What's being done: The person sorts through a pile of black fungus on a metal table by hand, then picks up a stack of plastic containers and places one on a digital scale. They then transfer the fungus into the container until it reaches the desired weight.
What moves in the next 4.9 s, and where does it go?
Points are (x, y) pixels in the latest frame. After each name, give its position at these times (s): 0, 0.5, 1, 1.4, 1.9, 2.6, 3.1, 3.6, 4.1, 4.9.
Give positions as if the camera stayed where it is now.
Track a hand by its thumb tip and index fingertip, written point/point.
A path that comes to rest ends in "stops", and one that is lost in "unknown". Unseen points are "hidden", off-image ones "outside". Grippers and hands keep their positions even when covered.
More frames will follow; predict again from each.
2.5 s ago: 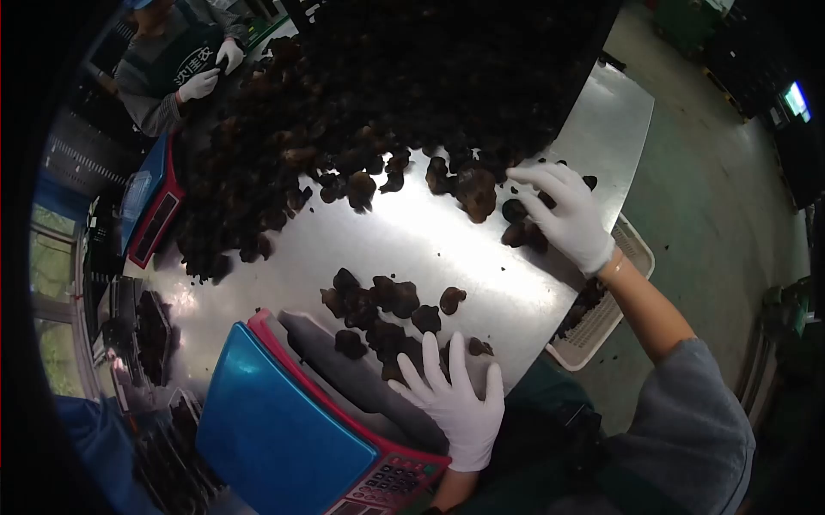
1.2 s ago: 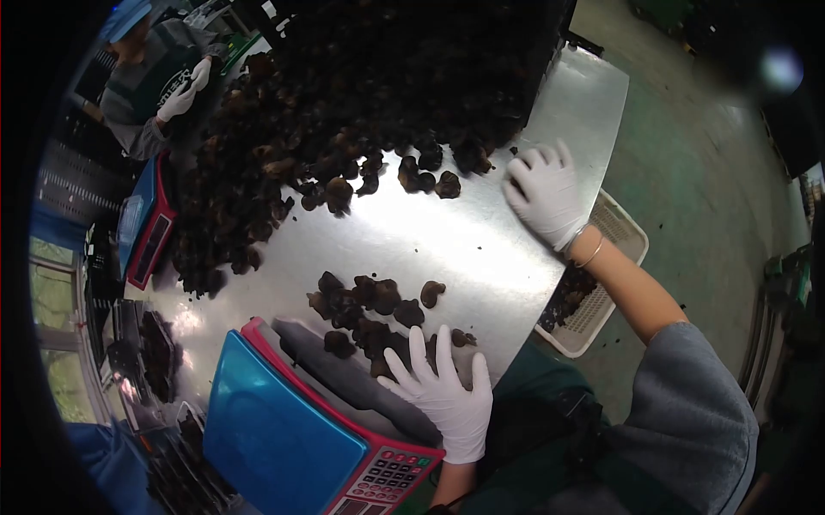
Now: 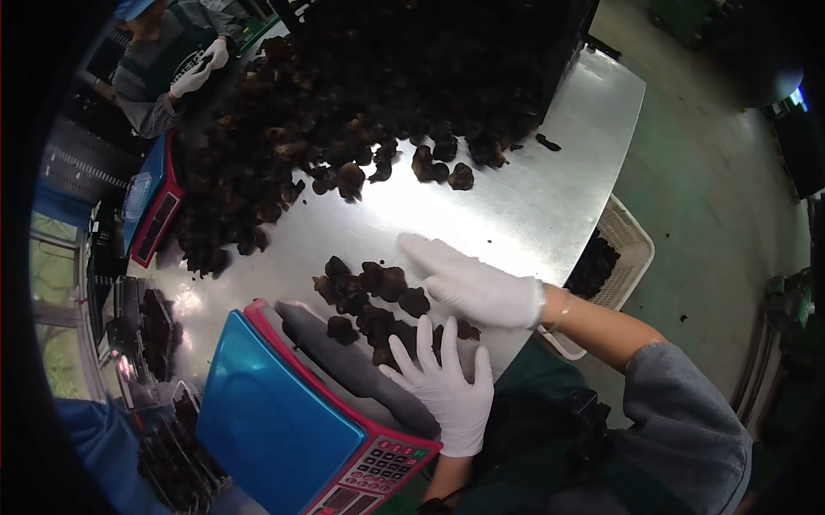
right hand: (429, 284)/(410, 244) (566, 188)/(579, 150) (471, 201)/(472, 196) (543, 160)/(549, 137) (557, 153)/(564, 151) (495, 126)/(485, 99) (410, 245)/(398, 215) (391, 260)/(383, 212) (471, 233)/(463, 222) (478, 223)/(463, 221)

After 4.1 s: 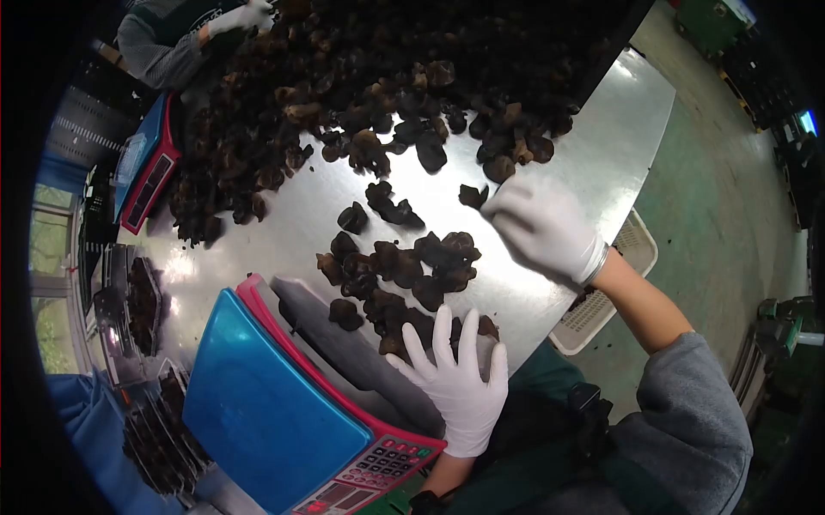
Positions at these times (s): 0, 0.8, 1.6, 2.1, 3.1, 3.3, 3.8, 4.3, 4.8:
broad dark fungus piece: hidden (493, 206) (451, 276) (524, 298) hidden hidden hidden hidden hidden
left hand: (496, 350)/(472, 317) (493, 351)/(472, 318) (493, 349)/(449, 314) (497, 350)/(461, 315) (491, 350)/(460, 312) (496, 349)/(466, 315) stops
right hand: (500, 220)/(493, 208) (515, 211)/(497, 207) (471, 286)/(457, 267) (556, 288)/(545, 287) (494, 303)/(493, 244) (601, 231)/(628, 192) (544, 204)/(548, 196) (572, 174)/(570, 141) (463, 253)/(454, 199)

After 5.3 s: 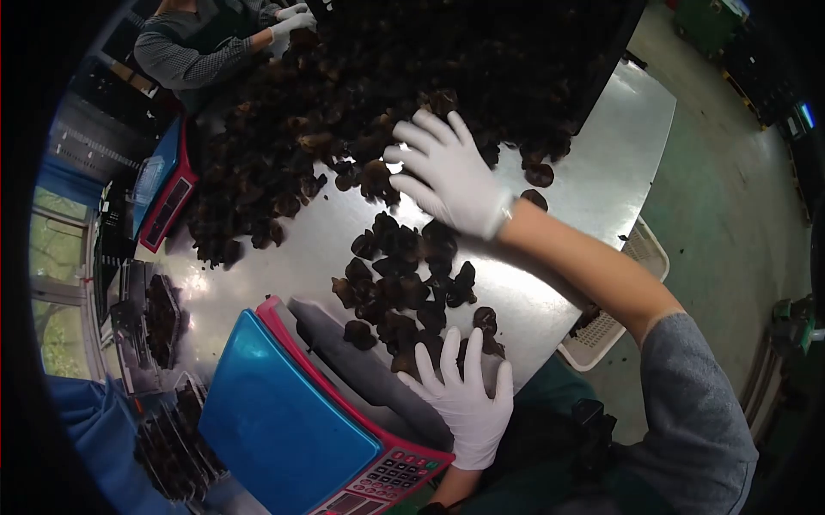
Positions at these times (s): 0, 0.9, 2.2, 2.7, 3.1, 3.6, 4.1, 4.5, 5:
right hand: (397, 185)/(399, 160) (378, 146)/(373, 139) (341, 209)/(328, 205) (667, 259)/(668, 239) (485, 272)/(478, 252) (610, 242)/(601, 229) (397, 331)/(382, 305) (461, 217)/(448, 181) (483, 237)/(478, 190)

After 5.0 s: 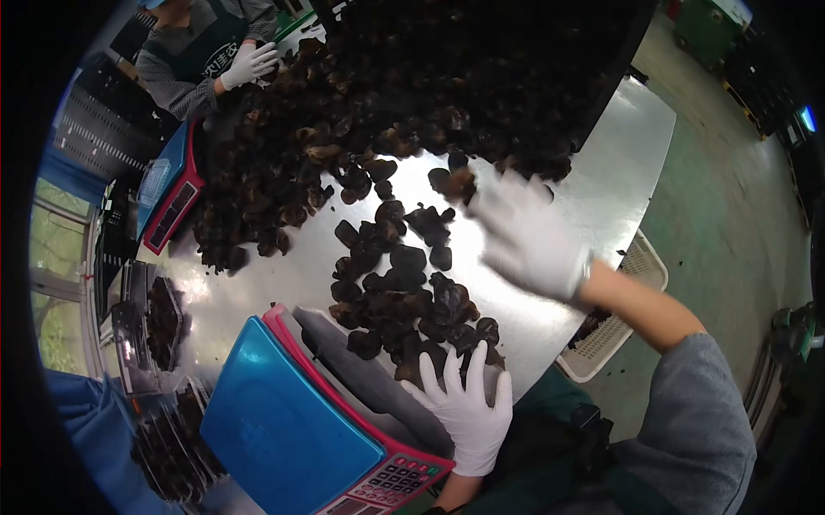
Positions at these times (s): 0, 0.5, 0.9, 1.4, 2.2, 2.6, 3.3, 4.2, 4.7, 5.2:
right hand: (486, 251)/(481, 206) (512, 238)/(496, 225) (490, 250)/(498, 236) (579, 231)/(577, 220) (443, 164)/(431, 163) (540, 258)/(543, 245) (526, 187)/(522, 149) (495, 334)/(477, 315) (546, 196)/(541, 175) (463, 176)/(463, 159)

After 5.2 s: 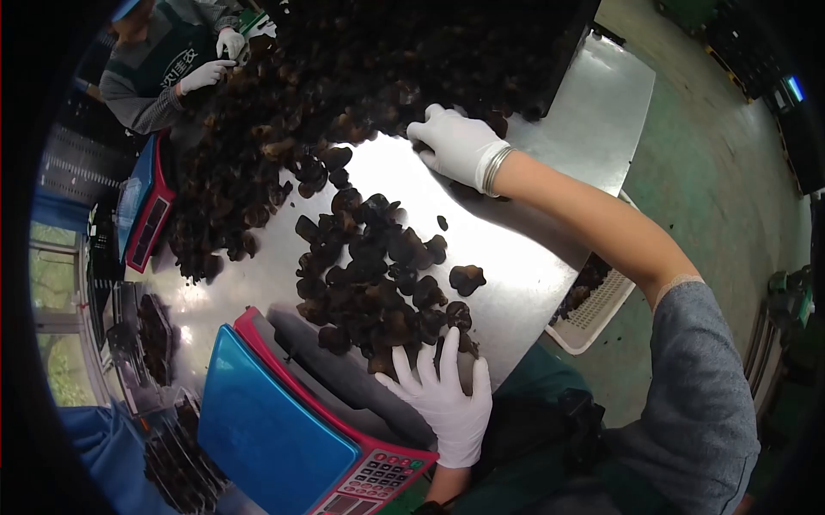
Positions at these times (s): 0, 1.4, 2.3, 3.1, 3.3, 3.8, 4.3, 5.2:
right hand: (421, 154)/(420, 136) (457, 292)/(444, 277) (462, 219)/(451, 210) (419, 181)/(419, 179) (541, 157)/(534, 148) (515, 214)/(498, 196) (394, 51)/(411, 14) (395, 77)/(393, 61)

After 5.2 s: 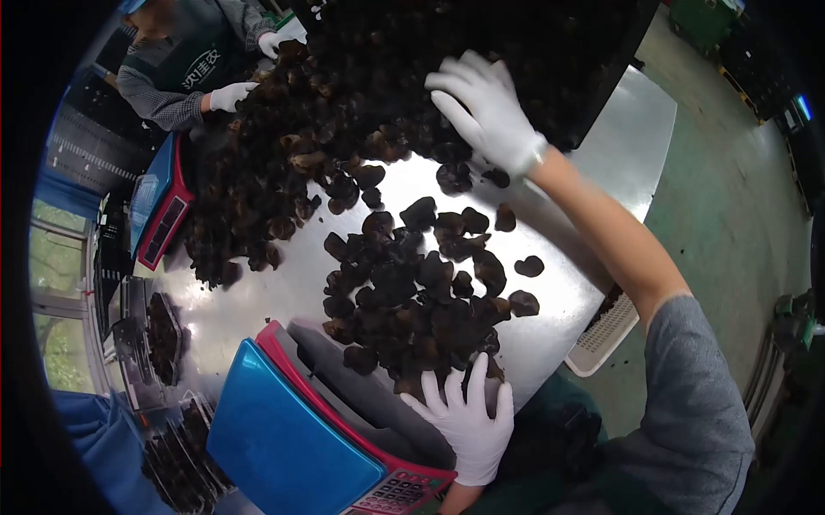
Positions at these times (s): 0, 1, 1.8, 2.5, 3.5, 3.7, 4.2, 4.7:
large lobed black fungus cluster: hidden hidden hidden (430, 260) (606, 210) (608, 245) (609, 304) (564, 354)
right hand: (438, 101)/(435, 83) (504, 206)/(503, 200) (442, 205)/(436, 211) (398, 235)/(410, 237) (592, 202)/(574, 226) (594, 247)/(584, 269) (610, 288)/(571, 308) (567, 302)/(549, 329)

